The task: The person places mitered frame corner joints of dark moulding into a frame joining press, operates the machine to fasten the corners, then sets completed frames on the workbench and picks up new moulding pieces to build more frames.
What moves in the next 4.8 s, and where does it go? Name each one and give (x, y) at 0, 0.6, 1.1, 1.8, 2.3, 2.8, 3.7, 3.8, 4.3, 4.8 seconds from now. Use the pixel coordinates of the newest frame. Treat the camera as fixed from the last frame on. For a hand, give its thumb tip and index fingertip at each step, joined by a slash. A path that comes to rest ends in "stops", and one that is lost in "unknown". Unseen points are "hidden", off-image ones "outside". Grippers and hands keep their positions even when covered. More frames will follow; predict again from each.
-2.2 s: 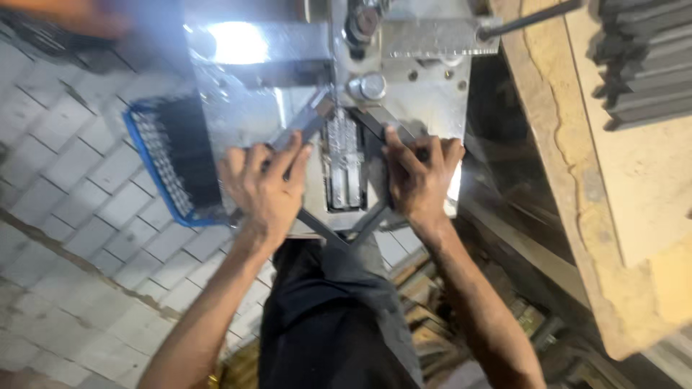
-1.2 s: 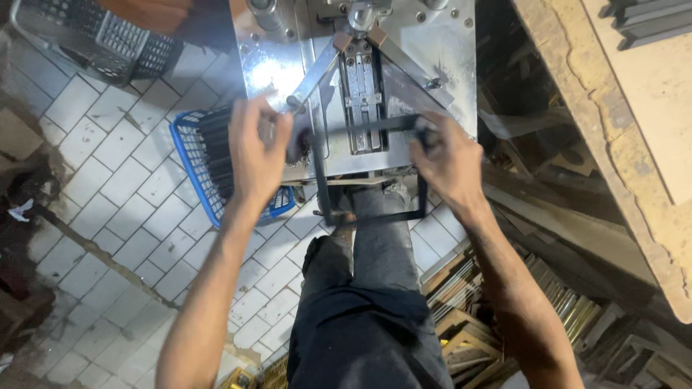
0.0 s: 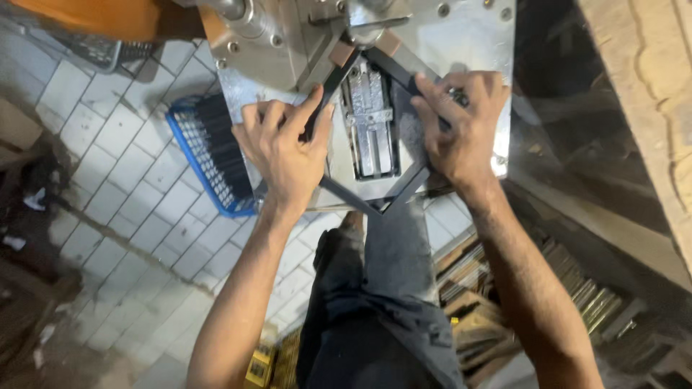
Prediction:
dark rectangular picture frame: (369, 132) (369, 135) (364, 119) (350, 147) (348, 151) (384, 185) (382, 153) (411, 155) outside outside
left hand: (333, 107)/(321, 87) (331, 113)/(319, 94) (331, 97)/(314, 73) (309, 191)/(266, 179) (326, 214)/(326, 201) (355, 251)/(358, 236) (351, 241)/(344, 219) (361, 253)/(358, 232) (400, 211)/(400, 191) outside
right hand: (417, 103)/(417, 81) (411, 100)/(413, 80) (410, 84)/(414, 60) (395, 146)/(418, 70) (445, 181)/(451, 151) (446, 203)/(456, 172) (457, 200)/(454, 170) (508, 207)/(502, 178) outside outside

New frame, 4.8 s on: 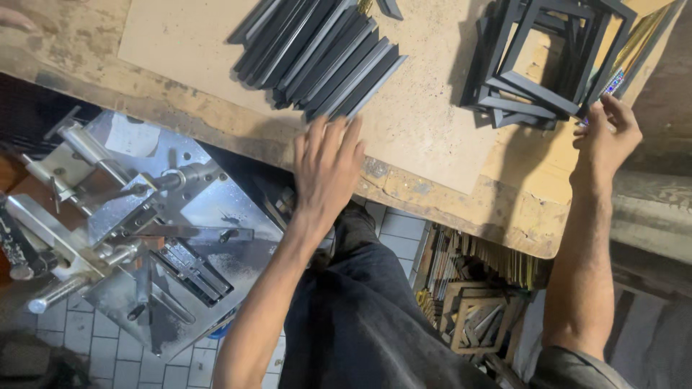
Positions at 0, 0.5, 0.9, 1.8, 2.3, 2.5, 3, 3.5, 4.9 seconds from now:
dark mitered moulding strip: hidden hidden (373, 96) (221, 271) (161, 247) (162, 240) (148, 259) (163, 240) (145, 262)
dark mitered moulding strip: hidden hidden (392, 103) (378, 126) (210, 255) (200, 241) (212, 234) (202, 232) (189, 223)
left hand: (363, 148)/(357, 120) (366, 126)/(362, 108) (377, 119)/(372, 98) (228, 300)/(216, 289) (174, 274)/(163, 263) (173, 255)/(162, 248) (163, 278)/(136, 271) (177, 266)/(161, 259) outside
right hand: (596, 100)/(601, 92) (526, 127)/(524, 118) (399, 132)/(398, 111) (399, 123)/(400, 118) (253, 247)/(242, 241) (241, 232)/(222, 226) (255, 226)/(241, 212) (246, 220)/(233, 212) (233, 215)/(218, 207)

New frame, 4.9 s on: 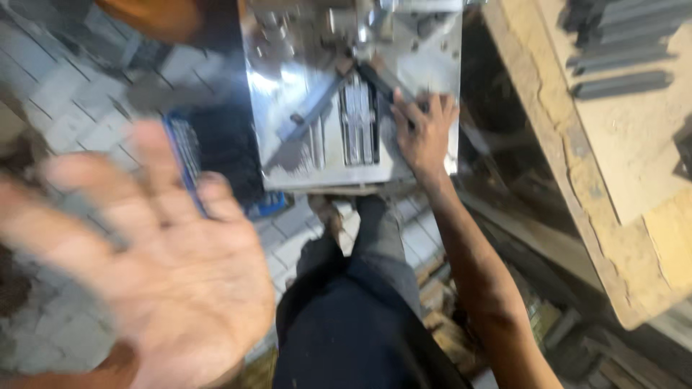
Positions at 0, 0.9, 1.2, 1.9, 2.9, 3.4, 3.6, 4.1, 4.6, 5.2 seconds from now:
dark mitered moulding strip: (381, 86) (388, 91) (388, 91) (388, 91) (388, 91) (383, 83) (378, 82) (371, 76) (381, 96) (387, 95)
left hand: (49, 388)/(37, 196) (137, 319)/(140, 193) (198, 241)/(197, 161) (170, 279)/(171, 190) (194, 265)/(213, 186) (317, 118)/(321, 94) (324, 116)/(325, 100) (320, 102)/(321, 96) (322, 116)/(322, 113) (318, 120)/(300, 92)
right hand: (395, 113)/(395, 95) (445, 200)/(461, 186) (380, 207)/(388, 202) (430, 270)/(431, 266) (440, 263)/(438, 259) (398, 115)/(400, 93) (393, 112)/(391, 91) (385, 102)/(385, 82) (390, 116)/(387, 91) (386, 109)/(404, 89)

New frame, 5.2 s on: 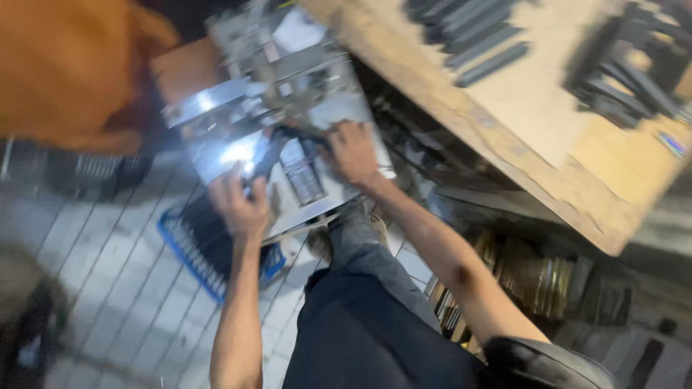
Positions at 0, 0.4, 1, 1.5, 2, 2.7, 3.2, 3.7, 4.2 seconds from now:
dark mitered moulding strip: (267, 157) (379, 148) (497, 113) (505, 101) stops
dark mitered moulding strip: (306, 135) (442, 135) (549, 112) (547, 131) stops
dark mitered moulding strip: hidden (488, 52) (499, 69) (450, 128) (262, 190) (272, 163) (266, 150) stops
dark mitered moulding strip: hidden (499, 67) (504, 75) (467, 131) (357, 155) (317, 152) (303, 137) stops
left hand: (265, 173)/(243, 157) (242, 178)/(230, 176) (459, 97)/(460, 83) (435, 138)/(430, 126) (264, 208)/(254, 196) (271, 191)/(264, 180) (274, 175)/(265, 164) (275, 174)/(267, 162) (273, 169)/(266, 157)
right hand: (316, 145)/(322, 125) (441, 161)/(452, 151) (521, 144)/(536, 128) (460, 130)/(460, 116) (369, 174)/(372, 164) (348, 167)/(341, 155) (329, 153)/(320, 144) (337, 152)/(322, 140) (333, 148)/(319, 138)

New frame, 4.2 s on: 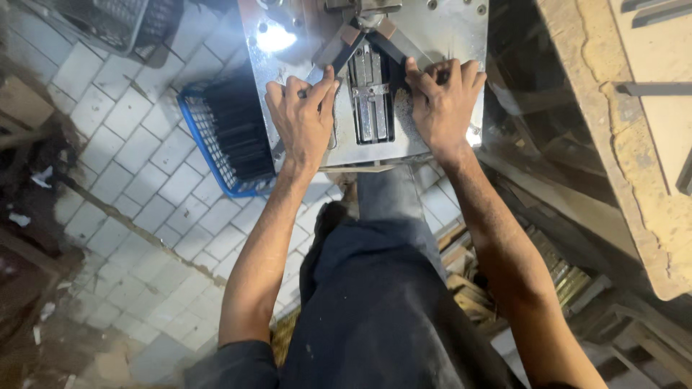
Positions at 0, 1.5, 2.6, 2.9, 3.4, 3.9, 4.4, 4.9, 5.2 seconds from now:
dark mitered moulding strip: (656, 90) (640, 63) hidden hidden hidden hidden hidden hidden hidden
dark mitered moulding strip: (685, 173) (641, 136) hidden hidden hidden hidden hidden hidden hidden
dark mitered moulding strip: (344, 56) (340, 85) hidden hidden hidden hidden hidden hidden hidden
dark mitered moulding strip: (389, 52) (340, 183) hidden hidden hidden hidden hidden hidden hidden
dark rectangular picture frame: hidden hidden (368, 108) (367, 109) (368, 105) (368, 107) (371, 105) (370, 106) (381, 133)
left hand: (338, 84)/(336, 66) (314, 118)/(316, 102) (335, 89)/(327, 74) (337, 88)/(327, 72) (336, 84)/(325, 69) (337, 86)/(327, 72) (338, 81)/(325, 70) (341, 79)/(328, 66) (330, 75)/(297, 44)
right hand: (417, 80)/(407, 60) (649, 74)/(661, 58) (413, 92)/(408, 72) (412, 90)/(408, 72) (408, 86)/(410, 67) (413, 91)/(409, 74) (409, 78)/(410, 64) (409, 76)/(411, 59) (394, 129)/(372, 101)

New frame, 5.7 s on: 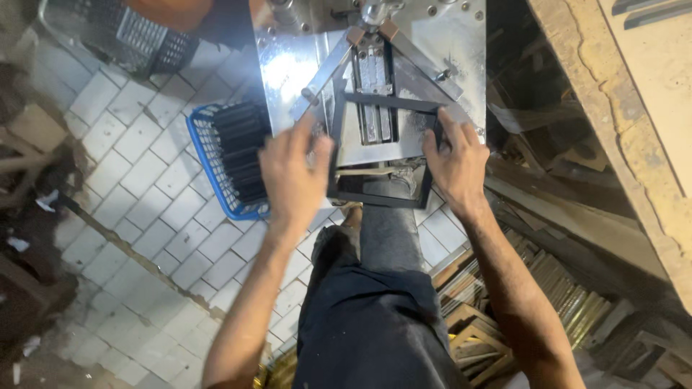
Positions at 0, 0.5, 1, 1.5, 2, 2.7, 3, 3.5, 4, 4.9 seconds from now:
dark rectangular picture frame: (384, 151) (373, 130) (372, 145) (375, 155) (358, 114) (537, 130) outside outside outside outside
dark mitered moulding strip: hidden hidden hidden hidden hidden hidden outside (658, 29) (689, 45) (414, 111)
dark mitered moulding strip: hidden hidden hidden hidden hidden outside outside (666, 39) (683, 64) (610, 85)
left hand: (325, 139)/(310, 117) (346, 90)/(336, 73) (345, 94)/(337, 76) (345, 99)/(329, 84) (338, 90)/(285, 81) (433, 188)/(428, 166) (569, 122)/(578, 99) (602, 61)/(627, 21) (619, 84)/(638, 59) (405, 141)/(394, 129)
right hand: (429, 136)/(441, 111) (417, 98)/(417, 75) (421, 100)/(417, 80) (420, 105)/(417, 77) (414, 92)/(419, 60) (588, 197)/(593, 188) outside outside outside (638, 94)/(650, 88)

